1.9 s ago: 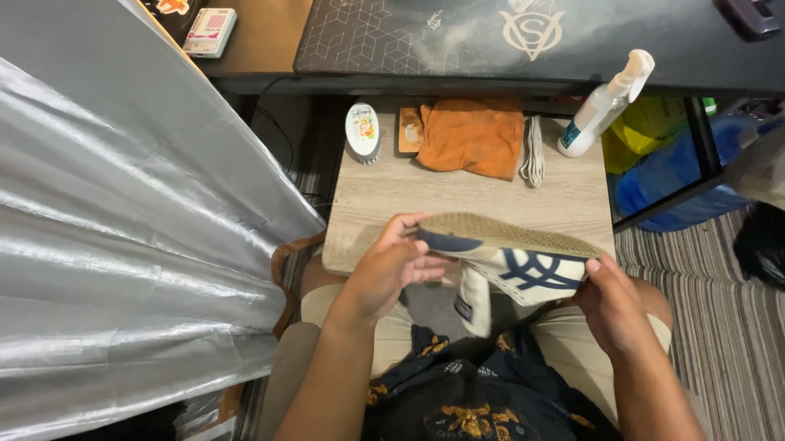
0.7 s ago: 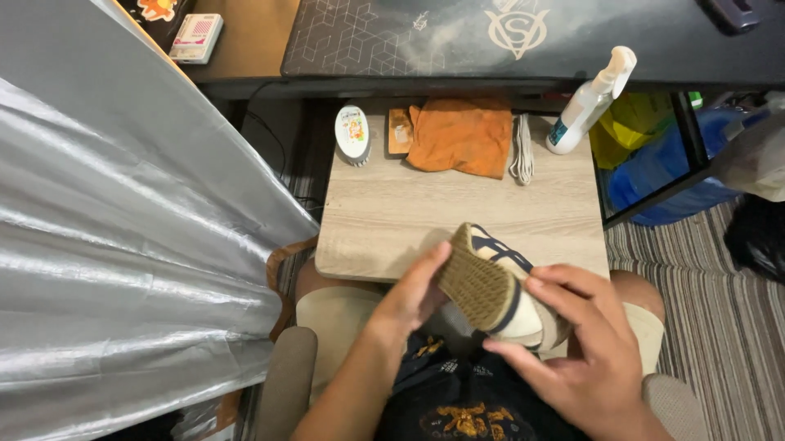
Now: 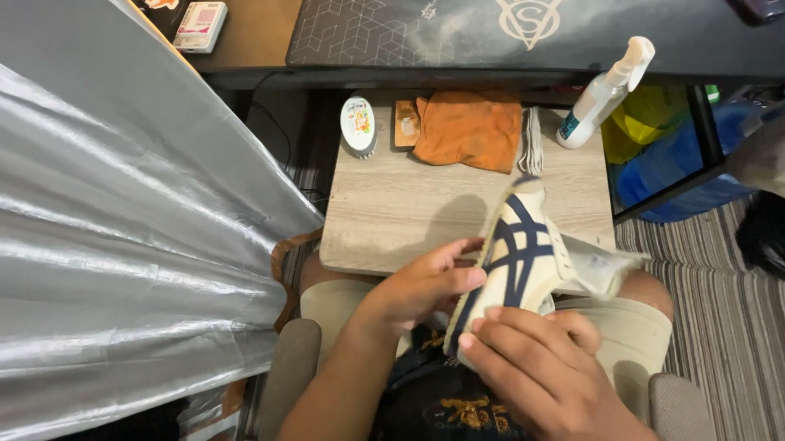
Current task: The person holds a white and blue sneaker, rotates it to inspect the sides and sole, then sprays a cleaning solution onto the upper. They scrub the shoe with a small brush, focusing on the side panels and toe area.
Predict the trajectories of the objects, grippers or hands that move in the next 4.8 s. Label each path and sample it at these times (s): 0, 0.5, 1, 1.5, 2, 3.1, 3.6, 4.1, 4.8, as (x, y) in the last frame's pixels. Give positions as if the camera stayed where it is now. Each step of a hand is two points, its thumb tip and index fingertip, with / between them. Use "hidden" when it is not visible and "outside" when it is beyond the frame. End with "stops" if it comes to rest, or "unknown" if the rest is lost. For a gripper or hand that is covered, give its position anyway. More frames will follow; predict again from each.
white and blue sneaker: (515, 263) (507, 249) (527, 250) (509, 255) (498, 256) (519, 228) (533, 249) (533, 250) (518, 268)
left hand: (482, 279)/(494, 248) (495, 295)/(471, 216) (509, 310)/(474, 210) (494, 269)/(486, 216) (467, 260)/(460, 196) (455, 231)/(455, 198) (473, 270)/(476, 224) (477, 253)/(483, 215) (491, 262)/(473, 238)
right hand: (497, 383)/(469, 342) (510, 339)/(527, 298) (535, 280)/(570, 218) (513, 298)/(535, 242) (507, 307)/(516, 257) (500, 317)/(500, 283) (538, 271)/(569, 189) (531, 270)/(560, 226) (539, 281)/(535, 242)

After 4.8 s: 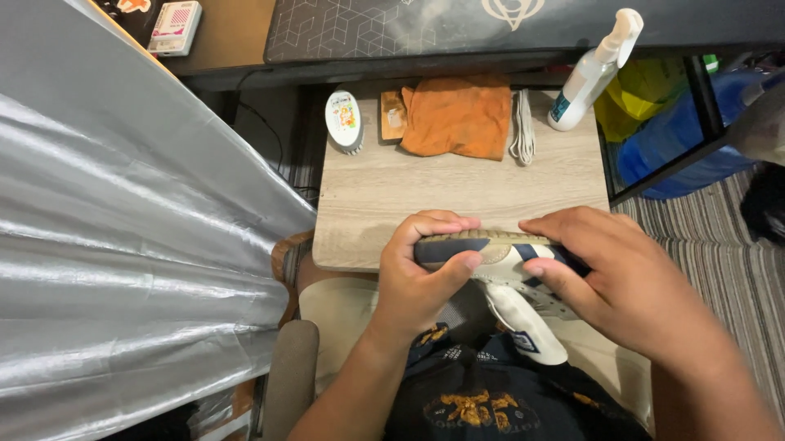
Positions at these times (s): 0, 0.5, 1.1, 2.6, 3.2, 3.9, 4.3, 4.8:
white and blue sneaker: (505, 260) (504, 265) (494, 261) (470, 266) (464, 260) (462, 257) (463, 258) (457, 255)
left hand: (476, 256)/(457, 232) (474, 261)/(457, 236) (489, 250)/(426, 189) (469, 244)/(418, 204) (469, 243)/(404, 200) (473, 246)/(399, 195) (475, 247)/(399, 197) (463, 239)/(395, 194)
right hand: (528, 272)/(523, 232) (519, 291)/(520, 244) (498, 277)/(489, 222) (497, 270)/(480, 224) (493, 271)/(481, 230) (499, 272)/(481, 228) (502, 275)/(483, 230) (504, 269)/(490, 235)

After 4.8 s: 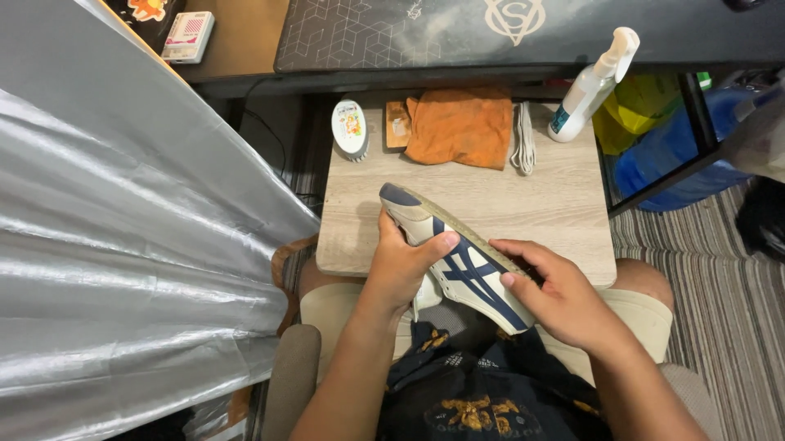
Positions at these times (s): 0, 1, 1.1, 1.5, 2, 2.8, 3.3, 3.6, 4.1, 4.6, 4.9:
white and blue sneaker: (461, 260) (462, 253) (459, 252) (460, 247) (457, 247) (459, 250) (471, 262) (473, 259) (467, 253) (474, 260) (486, 269)
left hand: (469, 242)/(401, 200) (448, 231)/(393, 199) (446, 232)/(394, 201) (436, 223)/(392, 198) (428, 218)/(398, 200) (425, 216)/(409, 200) (415, 225)/(439, 222) (424, 214)/(443, 221) (452, 236)/(398, 200) (444, 229)/(403, 193) (468, 243)/(421, 194)
right hand: (507, 274)/(494, 241) (521, 283)/(512, 232) (525, 282)/(515, 233) (538, 284)/(539, 216) (525, 289)/(521, 234) (536, 285)/(519, 237) (534, 292)/(525, 246) (535, 297)/(526, 251) (540, 282)/(529, 244) (526, 291)/(517, 249) (520, 286)/(501, 247)

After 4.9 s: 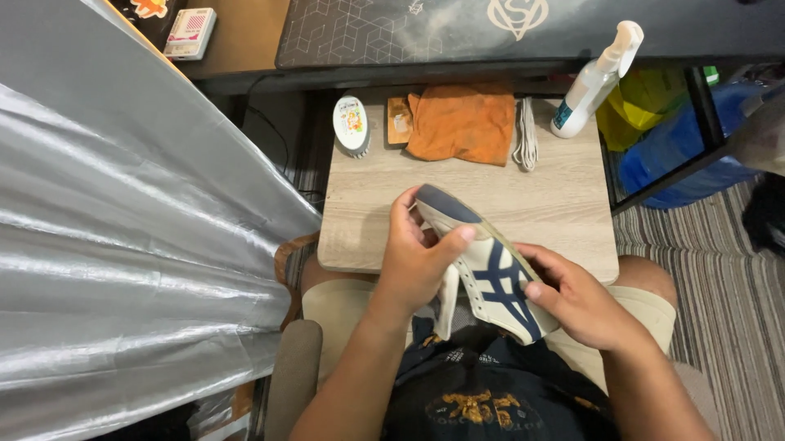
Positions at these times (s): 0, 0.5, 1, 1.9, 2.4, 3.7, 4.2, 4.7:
white and blue sneaker: (488, 266) (492, 273) (499, 275) (474, 269) (470, 237) (469, 230) (467, 222) (447, 204)
left hand: (470, 240)/(423, 191) (481, 236)/(451, 195) (502, 258)/(456, 206) (473, 232)/(465, 234) (453, 227)/(426, 195) (441, 246)/(451, 238) (495, 272)/(481, 246) (450, 237)/(443, 250)
right hand: (522, 283)/(504, 244) (517, 296)/(507, 247) (510, 284)/(507, 233) (494, 283)/(489, 238) (506, 233)/(489, 220) (504, 233)/(488, 220) (503, 231)/(482, 229) (471, 239)/(474, 216)

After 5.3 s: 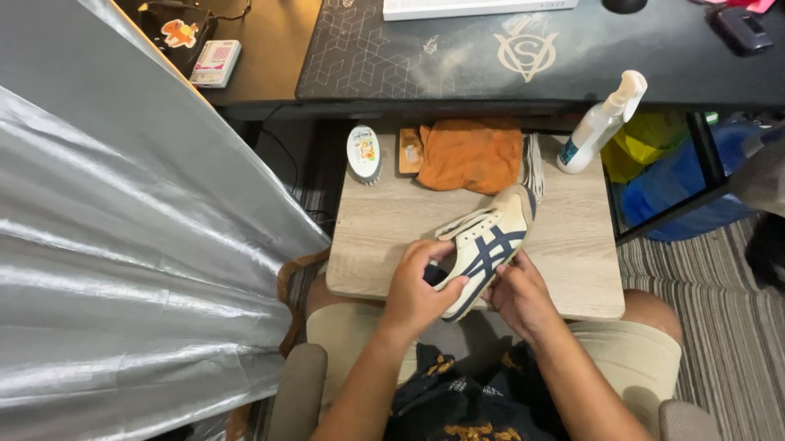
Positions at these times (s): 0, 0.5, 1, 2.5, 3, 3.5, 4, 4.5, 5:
left hand: (463, 279)/(444, 246) (479, 272)/(435, 232) (476, 285)/(442, 233) unknown
right hand: (496, 267)/(493, 237) (490, 268)/(493, 241) (511, 257)/(509, 226) (513, 257)/(510, 232) (519, 258)/(515, 231) (515, 257)/(509, 239) (512, 258)/(509, 231) (517, 252)/(512, 223) (523, 235)/(503, 212)

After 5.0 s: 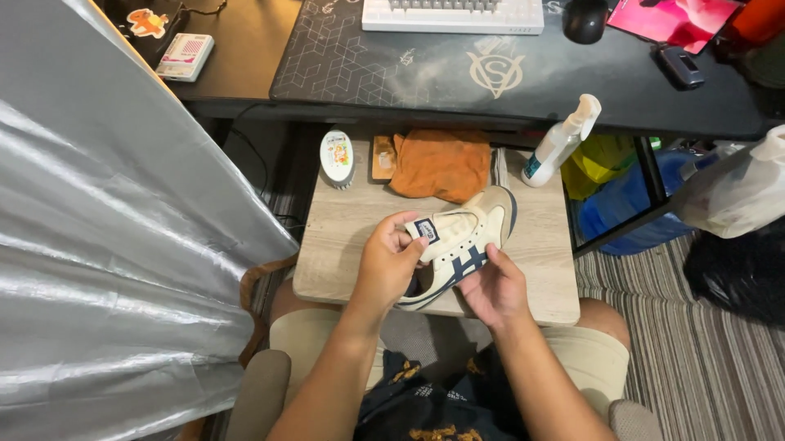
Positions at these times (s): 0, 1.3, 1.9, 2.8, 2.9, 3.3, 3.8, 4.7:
white and blue sneaker: (456, 247) (486, 249) (488, 254) (481, 259) (479, 258) (476, 241) (463, 246) (458, 240)
left hand: (424, 241)/(414, 214) (456, 277)/(468, 251) (439, 281)/(466, 252) (451, 284)/(470, 268) (448, 274)/(470, 265) (442, 238)/(457, 226) (436, 245)/(431, 250) (451, 248)/(442, 258)
right hand: (487, 241)/(468, 219) (504, 274)/(514, 223) (502, 284)/(502, 226) (504, 295)/(485, 225) (503, 294)/(486, 231) (504, 232)/(479, 213) (499, 229)/(470, 224) (476, 260)/(486, 241)

